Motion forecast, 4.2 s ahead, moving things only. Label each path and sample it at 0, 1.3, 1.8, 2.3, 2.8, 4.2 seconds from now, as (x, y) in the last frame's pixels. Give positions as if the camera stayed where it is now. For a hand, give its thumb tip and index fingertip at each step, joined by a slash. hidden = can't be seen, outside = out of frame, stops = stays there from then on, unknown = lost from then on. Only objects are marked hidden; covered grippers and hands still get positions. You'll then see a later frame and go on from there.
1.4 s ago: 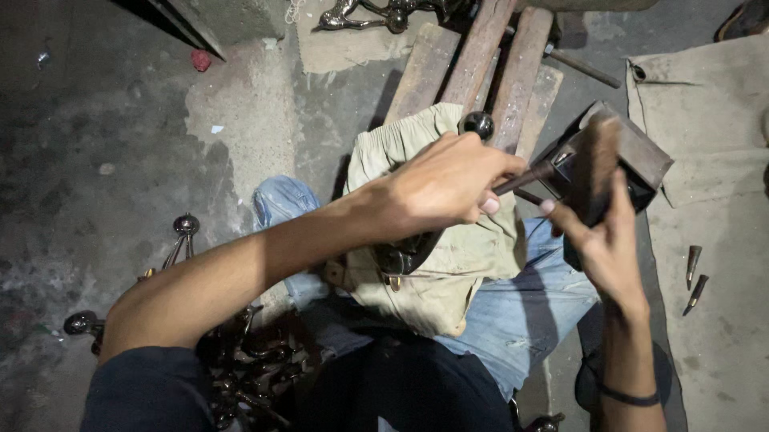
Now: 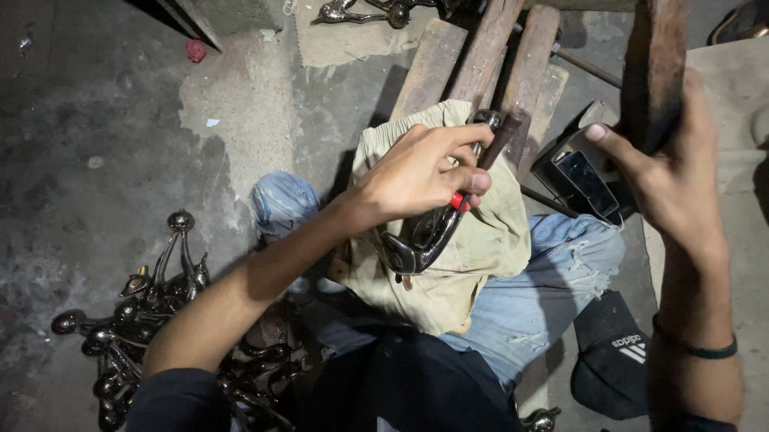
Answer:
wooden striking block: (655, 72) (635, 146) (684, 128) (620, 190) (575, 211) (617, 125)
metal chisel: (494, 148) (501, 171) (512, 176) (524, 191) (524, 198) (484, 168)
left hand: (488, 178)/(494, 138) (488, 190)/(496, 165) (487, 193)/(509, 167) (481, 206)/(524, 174) (492, 212)/(529, 189) (473, 191)/(475, 163)
right hand: (590, 127)/(643, 82) (628, 190)/(624, 118) (607, 176)/(693, 105) (569, 215)/(610, 185) (541, 242)/(570, 195) (607, 168)/(601, 114)

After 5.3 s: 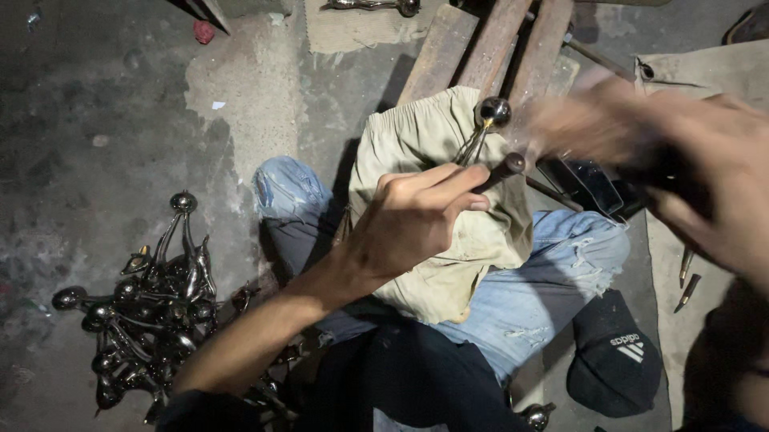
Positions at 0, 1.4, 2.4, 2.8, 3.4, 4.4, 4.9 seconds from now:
wooden striking block: (613, 138) (599, 197) (651, 123) (634, 103) (640, 109) (696, 173) (615, 194)
metal chisel: (495, 176) (520, 191) (493, 160) (475, 181) (476, 183) (502, 189) (513, 195)
left hand: (487, 199)/(486, 175) (455, 197)/(527, 170) (459, 173)/(490, 152) (467, 204)/(470, 194) (456, 201)/(467, 186) (472, 201)/(496, 185) (487, 212)/(508, 186)
right hand: (638, 177)/(614, 89) (568, 228)/(600, 167) (613, 169)/(644, 112) (613, 147)/(630, 43) (601, 175)/(590, 78) (639, 196)/(718, 134) (607, 231)/(627, 160)

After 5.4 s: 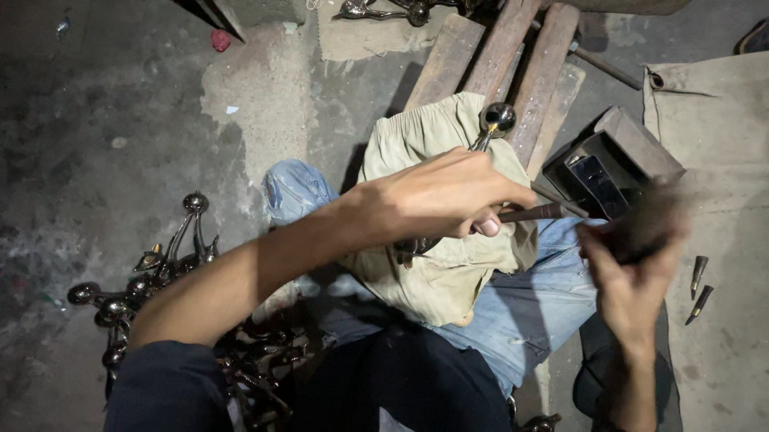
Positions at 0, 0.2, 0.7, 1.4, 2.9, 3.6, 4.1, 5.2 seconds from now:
wooden striking block: (640, 226) (588, 240) (616, 187) (631, 110) (659, 205) (631, 253) (589, 263) (573, 184)
metal chisel: (523, 215) (525, 206) (475, 176) (481, 186) (517, 209) (527, 238) (523, 217) (437, 175)
left hand: (496, 226)/(535, 198) (492, 210)/(527, 196) (462, 202)/(474, 188) (460, 203)/(473, 181) (463, 209)/(516, 199) (499, 243)/(527, 230) (498, 203)/(541, 211) (444, 202)/(441, 191)
right hand: (577, 240)/(608, 207) (562, 260)/(594, 215) (583, 218)/(615, 160) (620, 181)/(583, 125) (603, 231)/(647, 170) (569, 252)/(642, 220) (551, 269)/(597, 238) (576, 220)/(563, 141)

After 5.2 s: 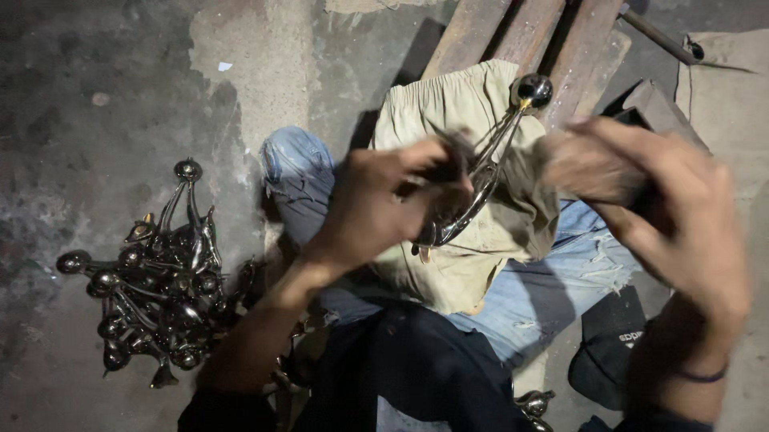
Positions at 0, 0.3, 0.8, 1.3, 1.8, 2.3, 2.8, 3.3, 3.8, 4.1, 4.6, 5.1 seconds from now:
wooden striking block: (601, 172) (694, 222) (593, 235) (590, 230) (601, 232) (597, 237) (587, 232) (559, 229) (459, 323) stops
metal chisel: (454, 156) (354, 123) (299, 164) (314, 223) (340, 238) (369, 206) (379, 186) (367, 178) (370, 177) (372, 179) (373, 174) (392, 169)
glossy dark metal bird figurine: (475, 192) (475, 192) (475, 192) (475, 192) (475, 192) (475, 192) (468, 177) (469, 176) (468, 185) (470, 182) (471, 146) (465, 137)
thin white string: hidden hidden (424, 256) (424, 256) (424, 256) (424, 256) (424, 256) (448, 280) (445, 290) (448, 289) (441, 298) (437, 285)
left hand: (460, 187)/(457, 174) (387, 148)/(385, 139) (330, 175)/(323, 169) (362, 239)/(339, 224) (421, 244)/(366, 232) (438, 215)/(397, 177) (426, 189)/(403, 145) (423, 185)/(403, 144) (425, 190)/(390, 185) (425, 190)/(399, 179) (426, 185)/(393, 169) (421, 172)/(395, 172)
right hand: (598, 209)/(597, 123) (618, 223)/(716, 201) (564, 252)/(611, 236) (566, 243)/(606, 223) (573, 248)/(620, 229) (573, 245)/(619, 225) (561, 236)/(614, 215) (539, 229)/(579, 202) (577, 217)/(618, 190) (527, 156)/(535, 106) (471, 154)/(472, 101) (466, 144)/(474, 94)

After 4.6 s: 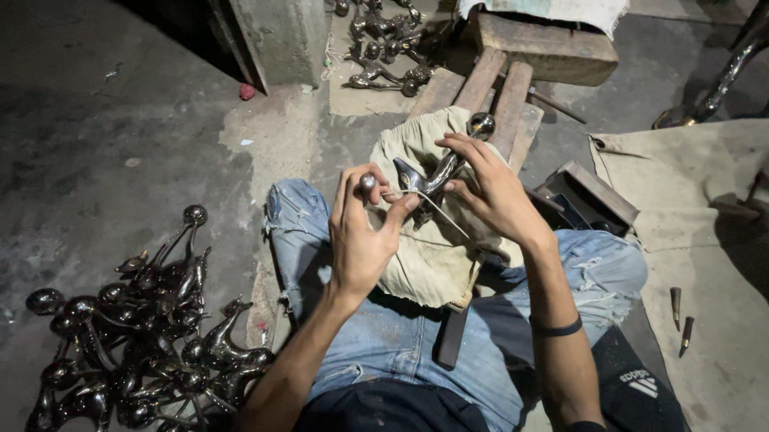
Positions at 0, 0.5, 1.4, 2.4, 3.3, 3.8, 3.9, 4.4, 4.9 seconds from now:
metal chisel: (368, 185) (383, 185) (364, 263) (363, 218) (360, 217) (396, 280) (394, 285) (379, 292) (353, 287)
glossy dark metal bird figurine: (446, 168) (441, 163) (467, 199) (539, 325) (438, 317) (445, 333) (440, 325) (421, 328) (405, 311)
thin white string: (433, 206) (430, 206) (426, 258) (396, 261) (375, 249) (449, 264) (445, 262) (420, 266) (401, 297)
left hand: (412, 197)/(385, 179) (407, 190)/(386, 185) (398, 263)/(372, 259) (401, 237)/(383, 217) (408, 242)/(398, 219) (420, 285)/(410, 261) (419, 285)/(409, 267) (405, 293)/(396, 273) (389, 294)/(371, 272)
right hand: (447, 188)/(443, 143) (442, 182)/(444, 141) (500, 206)/(472, 191) (520, 340)/(563, 316) (430, 328)/(457, 304) (425, 353)/(450, 309) (422, 344)/(447, 303) (388, 375)/(401, 307) (393, 353)/(425, 284)

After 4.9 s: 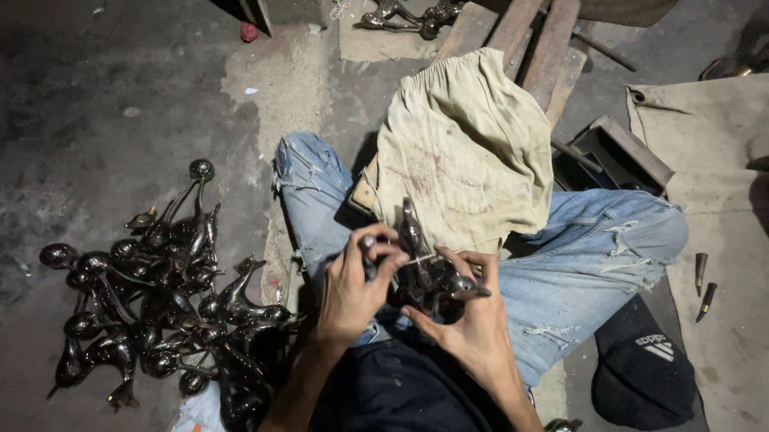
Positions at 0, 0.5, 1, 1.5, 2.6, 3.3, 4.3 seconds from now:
metal chisel: (368, 247) (420, 260) (408, 261) (383, 284) (393, 284) (405, 283) (418, 270)
glossy dark metal bird figurine: (423, 274) (442, 294) (431, 290) (425, 287) (423, 285) (424, 280) (436, 288)
thin white string: (418, 259) (450, 264) (431, 264) (440, 266) (440, 266) hidden (452, 242)
left hand: (405, 256)/(385, 233) (436, 279)/(435, 229) (429, 271)/(433, 227) (420, 338)/(411, 245) (426, 336)/(419, 245) (424, 284)/(421, 263) (435, 276)/(442, 240)
right hand: (407, 314)/(442, 246) (404, 339)/(452, 267) (426, 325)/(435, 263) (429, 321)/(460, 258) (526, 268)/(535, 256) (506, 286)/(509, 279) (468, 275)/(475, 248)

